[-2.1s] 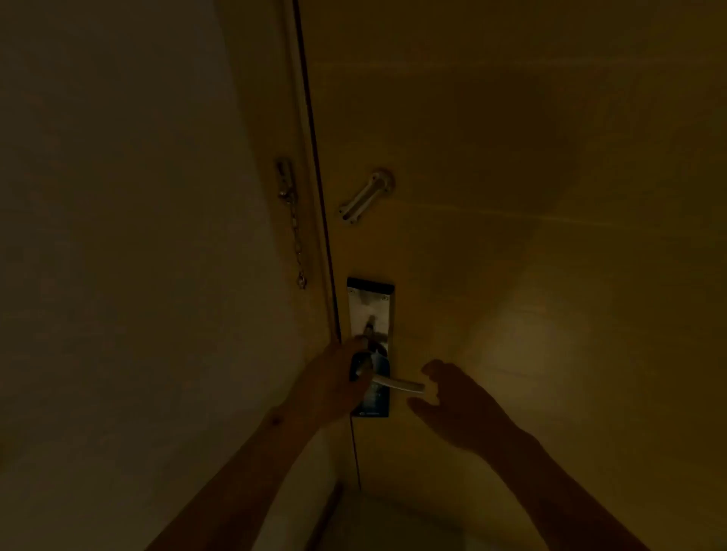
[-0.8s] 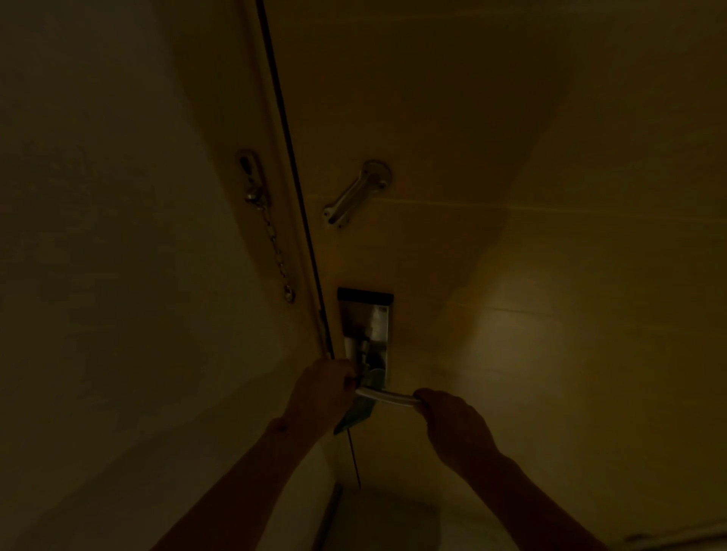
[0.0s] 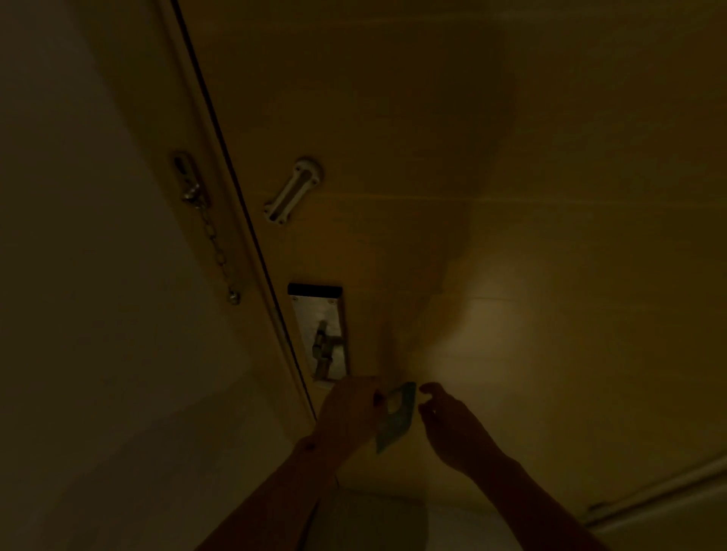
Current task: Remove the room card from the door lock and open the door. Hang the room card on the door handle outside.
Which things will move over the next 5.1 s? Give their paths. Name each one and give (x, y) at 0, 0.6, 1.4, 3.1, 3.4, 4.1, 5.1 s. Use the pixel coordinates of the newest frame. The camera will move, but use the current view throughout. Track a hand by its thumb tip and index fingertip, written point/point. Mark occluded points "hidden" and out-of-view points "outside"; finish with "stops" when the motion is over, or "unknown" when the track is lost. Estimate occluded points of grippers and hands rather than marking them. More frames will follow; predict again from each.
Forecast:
blue and yellow door hanger card: (396, 418) (301, 420) (242, 511) outside hidden hidden hidden
wooden door with lever handles: (466, 250) (451, 242) (402, 261) hidden hidden hidden hidden
left hand: (385, 392)/(381, 411) (296, 430)/(286, 437) (219, 464)/(212, 466) outside unknown
right hand: (422, 403)/(420, 381) (340, 409)/(341, 372) (349, 432)/(340, 409) unknown

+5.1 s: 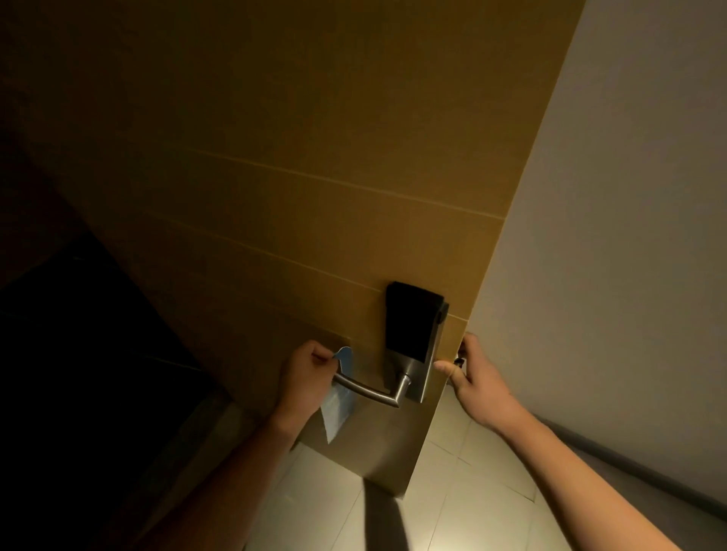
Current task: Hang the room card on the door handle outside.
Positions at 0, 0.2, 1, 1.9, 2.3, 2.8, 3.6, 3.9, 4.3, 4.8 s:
blue and yellow door hanger card: (337, 399) (347, 409) (403, 455) (399, 459) (406, 480) (426, 477) (404, 411) (399, 410) (398, 414) (379, 492)
wooden door with lever handles: (329, 193) (328, 201) (324, 213) (312, 220) (316, 223) (322, 227) (323, 237) (322, 236) (326, 238) (285, 263)
left hand: (334, 361)/(335, 358) (336, 383)/(337, 380) (396, 405)/(387, 391) (380, 452)/(363, 402) (399, 436)/(367, 396) (418, 417)/(376, 383) (422, 408)/(367, 378) (422, 411)/(366, 383) (435, 416)/(369, 371) (359, 500)/(358, 459)
right hand: (434, 361)/(445, 329) (431, 363)/(444, 331) (429, 369)/(442, 339) (421, 390)/(434, 353) (420, 391)/(433, 357) (423, 385)/(434, 352) (426, 384)/(434, 352) (426, 386)/(432, 352) (424, 383)/(433, 351) (396, 433)/(409, 401)

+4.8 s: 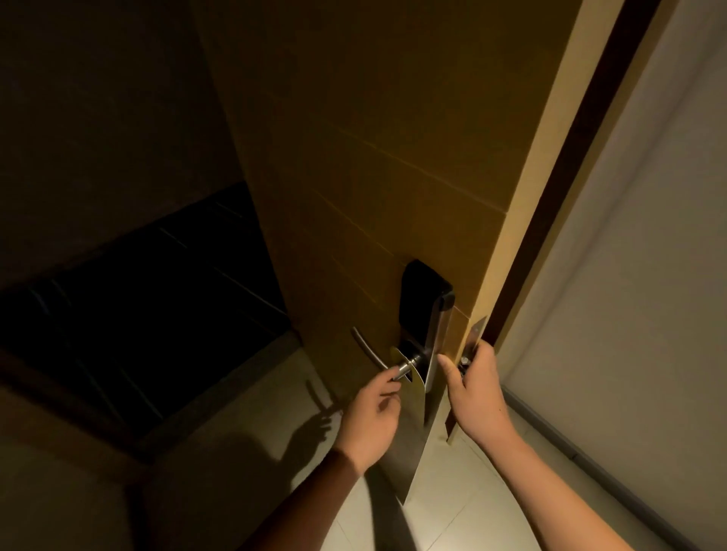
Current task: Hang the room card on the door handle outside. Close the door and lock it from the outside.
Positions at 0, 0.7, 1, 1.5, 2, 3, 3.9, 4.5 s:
wooden door with lever handles: (386, 199) (332, 239) (291, 246) (146, 227) (77, 203) outside outside outside
left hand: (395, 398)/(402, 365) (353, 429)/(331, 385) (331, 444)/(294, 397) (231, 436)/(190, 418) (81, 418)/(57, 433) outside outside outside
right hand: (439, 356)/(457, 339) (371, 430)/(372, 395) (330, 456)/(317, 407) (250, 444)/(196, 445) (182, 404)/(156, 385) (7, 389)/(41, 379) outside outside

